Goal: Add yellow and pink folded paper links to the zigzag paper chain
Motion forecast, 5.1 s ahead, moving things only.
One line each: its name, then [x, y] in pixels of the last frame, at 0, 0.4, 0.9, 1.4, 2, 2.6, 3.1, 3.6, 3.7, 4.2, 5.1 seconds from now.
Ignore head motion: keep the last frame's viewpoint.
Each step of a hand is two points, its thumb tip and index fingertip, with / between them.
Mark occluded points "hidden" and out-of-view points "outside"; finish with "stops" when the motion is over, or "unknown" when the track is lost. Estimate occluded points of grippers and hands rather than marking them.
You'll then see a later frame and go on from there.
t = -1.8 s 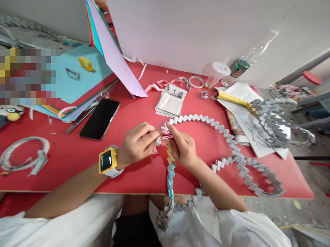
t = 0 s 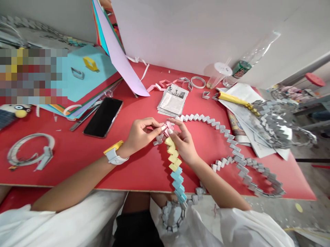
zigzag paper chain: [176, 170] [174, 169] [174, 170] [172, 169] [173, 166] [172, 163] [169, 166] [173, 167] [172, 168] [171, 172] [188, 170]
pink folded paper link: [167, 129] [168, 129] [167, 130] [165, 130] [170, 127] [170, 125] [169, 129] [173, 129] [172, 129] [172, 136] [167, 134]
left hand: [165, 128]/[162, 130] [165, 130]/[166, 128] [165, 133]/[162, 136] [166, 129]/[162, 128] [165, 129]/[166, 127] [166, 128]/[165, 123] [164, 130]/[164, 130] [164, 133]/[166, 131] [163, 134]/[164, 133] [162, 138]/[167, 137] [165, 140]/[169, 130]
right hand: [169, 131]/[167, 122] [169, 134]/[168, 123] [169, 135]/[166, 125] [169, 136]/[166, 123] [170, 132]/[170, 121] [172, 132]/[174, 122] [169, 137]/[171, 130] [173, 134]/[177, 133] [172, 134]/[175, 133] [166, 141]/[173, 138] [171, 134]/[174, 135]

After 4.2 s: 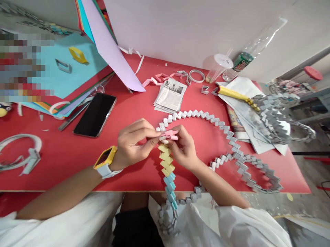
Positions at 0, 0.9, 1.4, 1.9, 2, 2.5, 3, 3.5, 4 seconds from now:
zigzag paper chain: [169, 174] [186, 170] [187, 170] [180, 171] [178, 171] [174, 171] [175, 169] [174, 172] [184, 172]
pink folded paper link: [169, 134] [163, 133] [164, 132] [168, 125] [171, 124] [167, 128] [166, 128] [166, 127] [162, 132]
left hand: [158, 137]/[163, 136] [162, 139]/[166, 128] [162, 139]/[167, 127] [163, 133]/[161, 126] [164, 133]/[161, 125] [162, 132]/[162, 128] [162, 130]/[162, 129] [161, 132]/[155, 124] [162, 139]/[161, 125]
right hand: [163, 140]/[170, 137] [167, 133]/[171, 134] [167, 134]/[170, 134] [173, 131]/[176, 127] [173, 131]/[177, 119] [170, 132]/[166, 124] [168, 132]/[165, 121] [167, 132]/[170, 114] [166, 135]/[167, 114]

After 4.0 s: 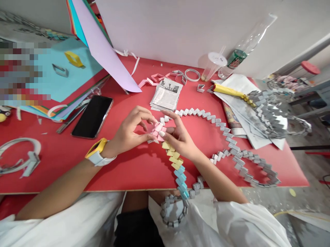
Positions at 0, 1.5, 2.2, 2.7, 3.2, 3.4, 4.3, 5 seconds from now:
zigzag paper chain: [179, 169] [175, 167] [178, 165] [178, 165] [183, 170] [183, 172] [181, 173] [187, 177]
left hand: [157, 138]/[155, 124] [149, 124]/[142, 115] [163, 113]/[162, 118] [171, 115]/[178, 114] [176, 129]/[175, 123] [174, 131]/[174, 126] [180, 137]/[175, 125] [177, 135]/[175, 130]
right hand: [161, 133]/[162, 113] [163, 128]/[162, 123] [174, 122]/[179, 125] [179, 119]/[182, 123] [178, 120]/[180, 123] [176, 122]/[178, 125] [184, 127]/[185, 125] [179, 126]/[180, 126]

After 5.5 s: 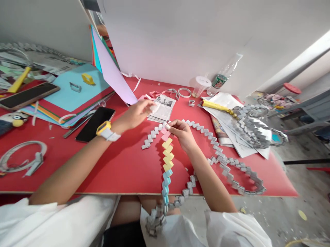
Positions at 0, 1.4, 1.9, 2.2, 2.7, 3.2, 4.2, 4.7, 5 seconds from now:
zigzag paper chain: [168, 170] [156, 170] [152, 164] [152, 167] [146, 166] [141, 162] [147, 170] stops
pink folded paper link: [147, 97] [180, 114] [176, 127] [168, 129] [164, 127] [160, 132] [159, 131] [158, 133] [158, 134]
left hand: [155, 108]/[156, 106] [170, 141]/[169, 134] [158, 131]/[158, 116] [158, 134]/[159, 120] [156, 130]/[161, 129] [159, 137]/[157, 119] [155, 131]/[159, 124] [154, 133]/[154, 132] [155, 134]/[155, 132]
right hand: [166, 127]/[170, 128] [178, 118]/[179, 114] [173, 128]/[171, 122] [173, 127]/[173, 126] [170, 127]/[168, 127] [162, 133]/[163, 132] [163, 132]/[162, 126] [162, 133]/[162, 128] [162, 133]/[161, 129]

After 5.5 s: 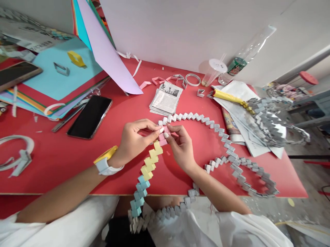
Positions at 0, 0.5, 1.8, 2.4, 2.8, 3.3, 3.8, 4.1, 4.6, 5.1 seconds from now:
zigzag paper chain: [145, 178] [148, 177] [163, 180] [160, 184] [165, 181] [163, 182] [165, 179] [160, 177] stops
pink folded paper link: [162, 132] [163, 131] [159, 130] [150, 131] [150, 127] [150, 129] [146, 115] [155, 129] [159, 129] [157, 131]
left hand: [162, 131]/[160, 132] [161, 132]/[162, 130] [164, 129]/[165, 126] [158, 134]/[160, 132] [159, 131]/[166, 122] [158, 131]/[162, 126] [150, 119]/[160, 110] [162, 129]/[163, 119] [162, 131]/[164, 128] [163, 129]/[161, 122]
right hand: [166, 133]/[168, 132] [167, 134]/[167, 131] [160, 145]/[160, 132] [159, 148]/[157, 136] [168, 141]/[164, 131] [166, 142]/[162, 133] [168, 133]/[164, 124] [167, 132]/[164, 118] [165, 132]/[164, 117] [166, 134]/[169, 115]

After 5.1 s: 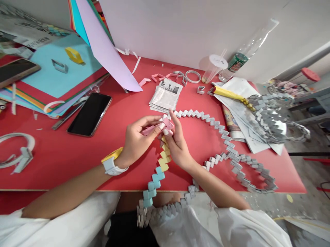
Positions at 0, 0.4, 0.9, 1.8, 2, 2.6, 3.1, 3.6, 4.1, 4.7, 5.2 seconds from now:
zigzag paper chain: [161, 171] [161, 170] [159, 171] [162, 169] [163, 169] [172, 177] [170, 172] [166, 177] [165, 178] [162, 178] [161, 173]
pink folded paper link: [157, 128] [162, 127] [166, 126] [166, 131] [166, 131] [166, 139] [168, 129] [167, 130] [166, 130] [165, 130] [165, 126]
left hand: [163, 126]/[161, 119] [160, 126]/[160, 128] [160, 126]/[160, 128] [160, 129]/[161, 130] [160, 130]/[163, 130] [167, 134]/[169, 125] [169, 131]/[164, 120] [168, 130]/[164, 122] [168, 128]/[163, 122] [166, 129]/[166, 123] [166, 127]/[167, 121]
right hand: [166, 130]/[169, 112] [167, 130]/[171, 112] [165, 133]/[168, 114] [164, 138]/[166, 117] [164, 138]/[167, 117] [167, 130]/[162, 133] [174, 130]/[173, 126] [170, 132]/[168, 131] [173, 131]/[175, 137] [171, 131]/[174, 135] [172, 129]/[171, 133]

